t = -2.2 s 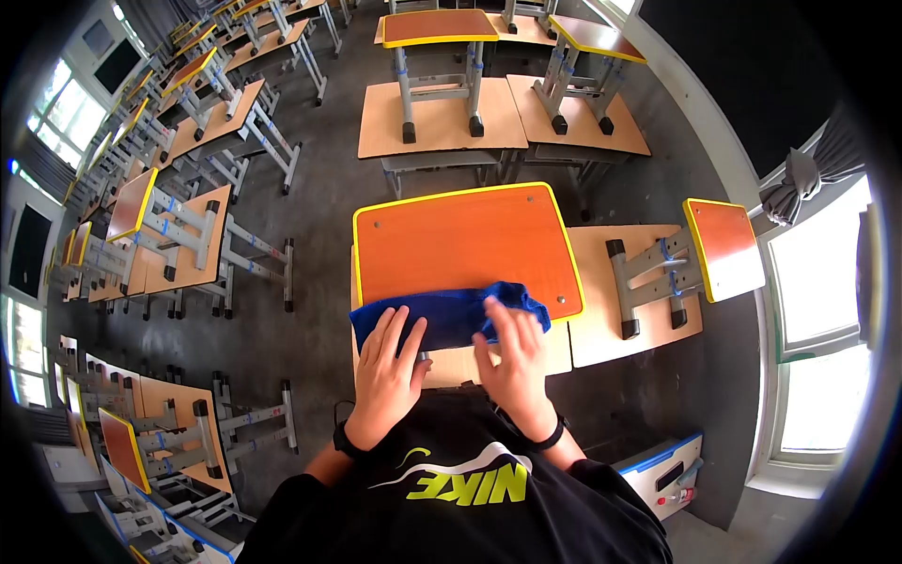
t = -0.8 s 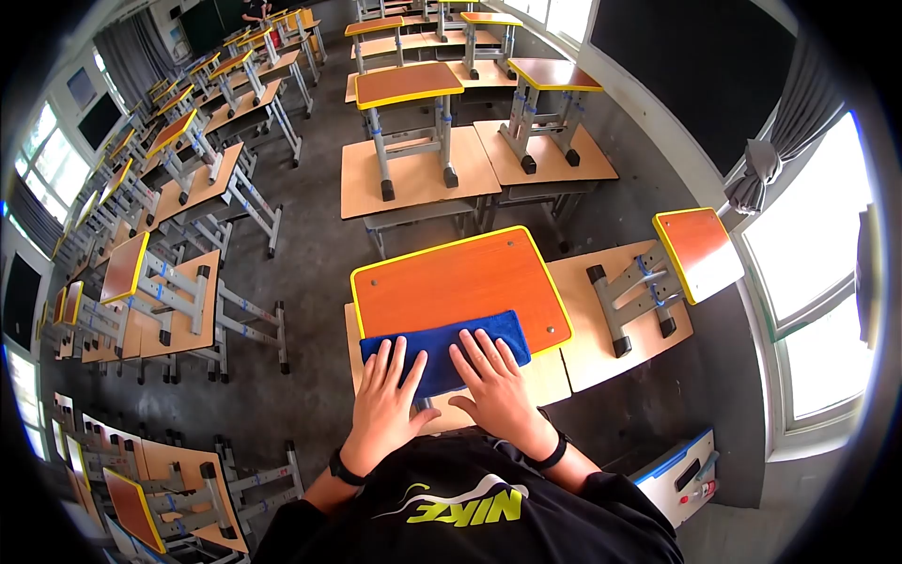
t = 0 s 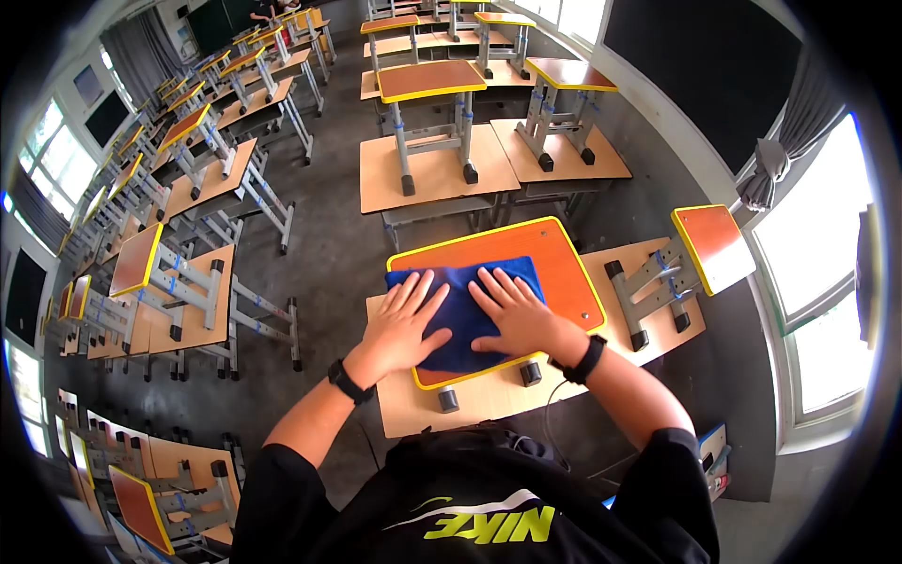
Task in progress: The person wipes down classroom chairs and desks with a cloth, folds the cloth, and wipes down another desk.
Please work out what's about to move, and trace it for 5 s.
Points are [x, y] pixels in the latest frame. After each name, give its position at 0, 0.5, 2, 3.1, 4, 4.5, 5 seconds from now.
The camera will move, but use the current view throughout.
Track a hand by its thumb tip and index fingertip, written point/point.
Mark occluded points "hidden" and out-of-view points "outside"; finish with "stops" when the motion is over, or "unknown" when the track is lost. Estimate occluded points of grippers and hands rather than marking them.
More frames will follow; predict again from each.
blue cleaning cloth: [461, 313] [453, 278] [549, 305] [540, 278] [523, 258] [535, 258] [536, 270]
left hand: [446, 334]/[444, 286] [441, 297]/[439, 253] [545, 335]/[535, 279] [535, 306]/[523, 274] [519, 286]/[512, 235] [528, 290]/[515, 214] [532, 304]/[524, 227]
right hand: [475, 347]/[476, 283] [466, 311]/[466, 242] [557, 319]/[560, 269] [543, 299]/[546, 246] [540, 287]/[532, 223] [545, 285]/[537, 222] [550, 298]/[550, 238]

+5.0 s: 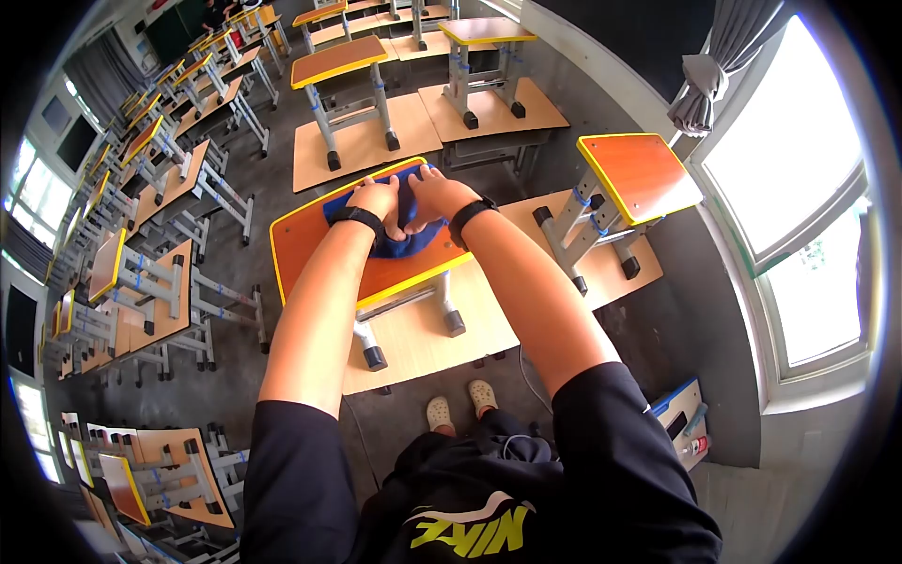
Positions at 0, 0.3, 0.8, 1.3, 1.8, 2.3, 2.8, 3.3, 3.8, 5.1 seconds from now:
blue cleaning cloth: [400, 211] [408, 230] [415, 253] [408, 253] [408, 257] [585, 203] [658, 202] [683, 198] [679, 201] [666, 195]
left hand: [397, 244]/[392, 174] [397, 262]/[400, 187] [401, 294]/[409, 219] [398, 263]/[399, 235] [405, 270]/[404, 241] [575, 230]/[573, 198] [656, 225]/[655, 198] [683, 210]/[683, 189] [678, 214]/[680, 195] [662, 213]/[664, 187]
right hand: [412, 236]/[414, 179] [416, 261]/[422, 199] [427, 284]/[434, 231] [423, 258]/[430, 246] [420, 264]/[429, 249] [588, 229]/[590, 207] [666, 220]/[667, 202] [694, 213]/[695, 194] [685, 213]/[689, 195] [671, 209]/[673, 186]

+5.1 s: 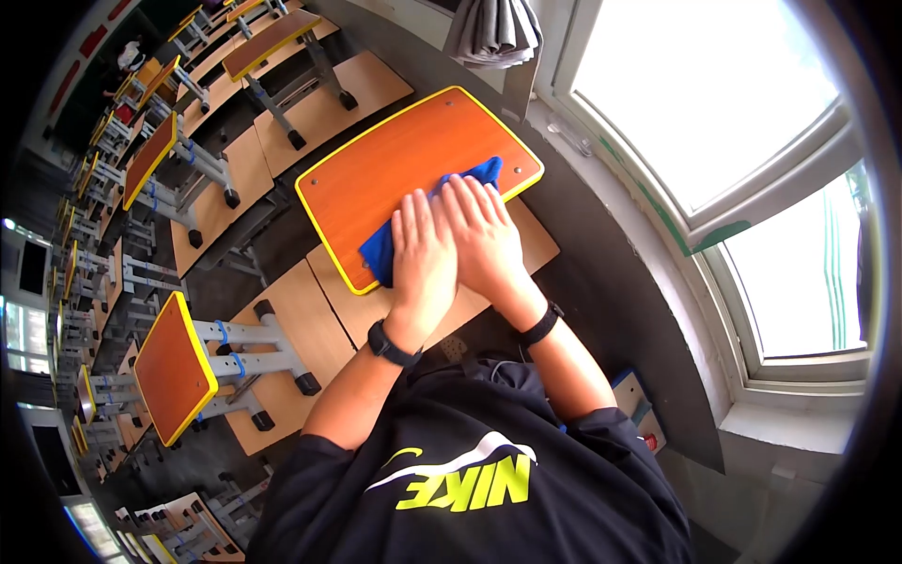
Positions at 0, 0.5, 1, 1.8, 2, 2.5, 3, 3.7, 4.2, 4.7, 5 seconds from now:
blue cleaning cloth: [434, 214] [469, 179] [385, 229] [355, 235] [375, 207] [445, 156] [412, 136] [344, 253] [288, 473] [281, 546] [271, 550]
left hand: [440, 242]/[431, 200] [471, 203]/[468, 164] [388, 258]/[379, 220] [371, 301]/[347, 239] [387, 278]/[372, 209] [464, 212]/[463, 158] [405, 155]/[404, 127] [329, 317]/[326, 284] [281, 481]/[257, 465] [294, 553]/[281, 550] [283, 556]/[275, 557]
right hand: [448, 235]/[442, 194] [481, 191]/[487, 153] [396, 245]/[398, 203] [369, 280]/[357, 223] [386, 276]/[375, 194] [489, 221]/[460, 141] [430, 170]/[421, 112] [371, 278]/[356, 258] [310, 475]/[297, 458] [282, 548]/[268, 534] [269, 551]/[263, 541]

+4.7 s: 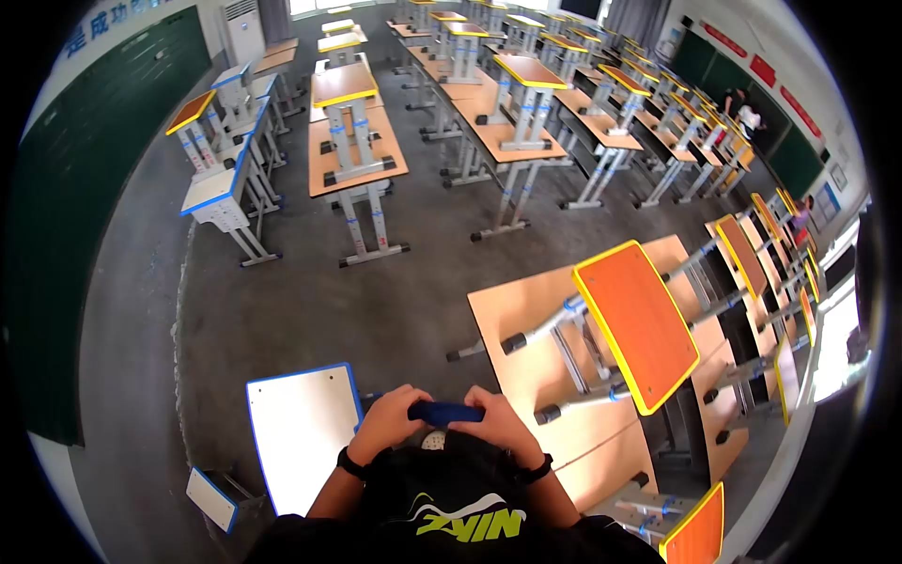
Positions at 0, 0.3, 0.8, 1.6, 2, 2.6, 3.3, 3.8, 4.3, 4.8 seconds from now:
blue cleaning cloth: [445, 413] [421, 372] [452, 252] [434, 172] [447, 151] [477, 101] [447, 57] [427, 55] [422, 40] [404, 35]
left hand: [429, 423]/[429, 400] [405, 380]/[401, 363] [439, 265]/[433, 252] [421, 175]/[414, 169] [442, 152]/[434, 155] [472, 93]/[468, 94] [443, 55]/[439, 52] [428, 53]/[424, 52] [416, 37]/[412, 36] [395, 32]/[395, 31]
right hand: [451, 423]/[471, 407] [428, 379]/[438, 368] [467, 257]/[467, 242] [444, 184]/[454, 178] [456, 154]/[465, 154] [487, 111]/[492, 112] [458, 65]/[458, 68] [430, 55]/[429, 56] [431, 41]/[432, 41] [414, 37]/[414, 36]

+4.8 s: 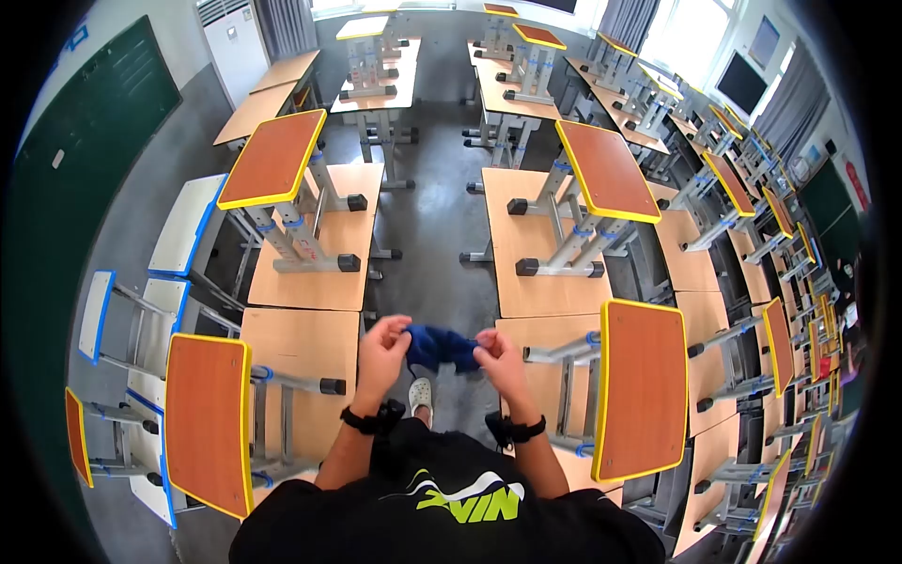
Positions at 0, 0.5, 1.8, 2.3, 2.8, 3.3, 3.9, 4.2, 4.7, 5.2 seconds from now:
blue cleaning cloth: [441, 348] [432, 229] [474, 83] [478, 60] [505, 63] [586, 80] [635, 104] [664, 110] [677, 118] [701, 133]
left hand: [407, 334]/[408, 321] [375, 216]/[378, 213] [463, 74]/[464, 73] [475, 59]/[477, 57] [508, 60]/[509, 58] [582, 74]/[584, 75] [632, 97]/[633, 98] [660, 104]/[661, 105] [674, 110]/[674, 112] [697, 127]/[696, 129]
right hand: [477, 349]/[480, 338] [493, 225]/[494, 224] [488, 87]/[488, 87] [481, 64]/[480, 63] [510, 66]/[510, 66] [585, 84]/[587, 86] [639, 111]/[641, 111] [672, 116]/[674, 117] [687, 124]/[686, 123] [706, 136]/[705, 136]

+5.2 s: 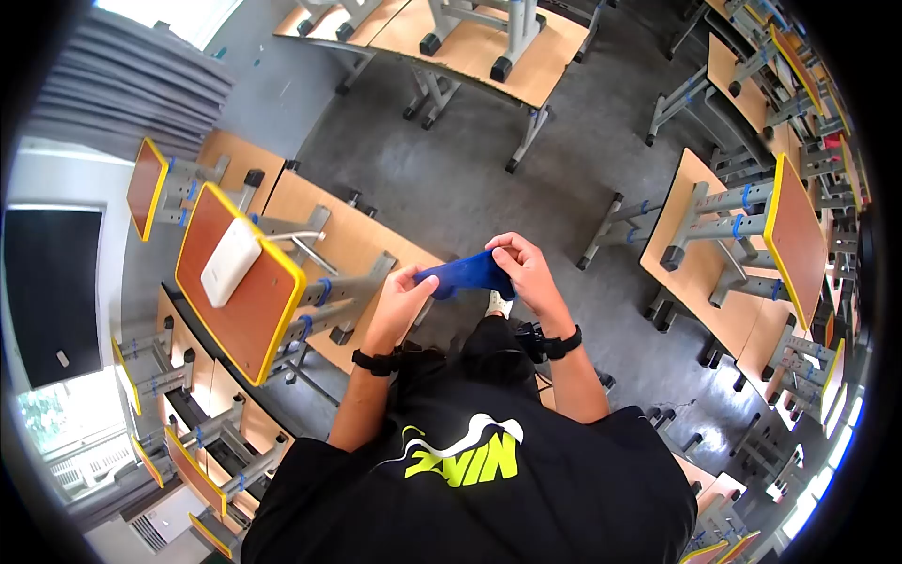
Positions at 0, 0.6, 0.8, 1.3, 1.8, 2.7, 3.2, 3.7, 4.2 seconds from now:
blue cleaning cloth: [467, 275] [558, 163] [571, 95] outside outside outside outside outside outside
left hand: [437, 279]/[440, 278] [547, 140]/[548, 142] [556, 76]/[558, 77] outside outside outside outside outside outside
right hand: [493, 250]/[488, 246] [574, 178]/[567, 163] [591, 102]/[591, 97] outside outside outside outside outside outside

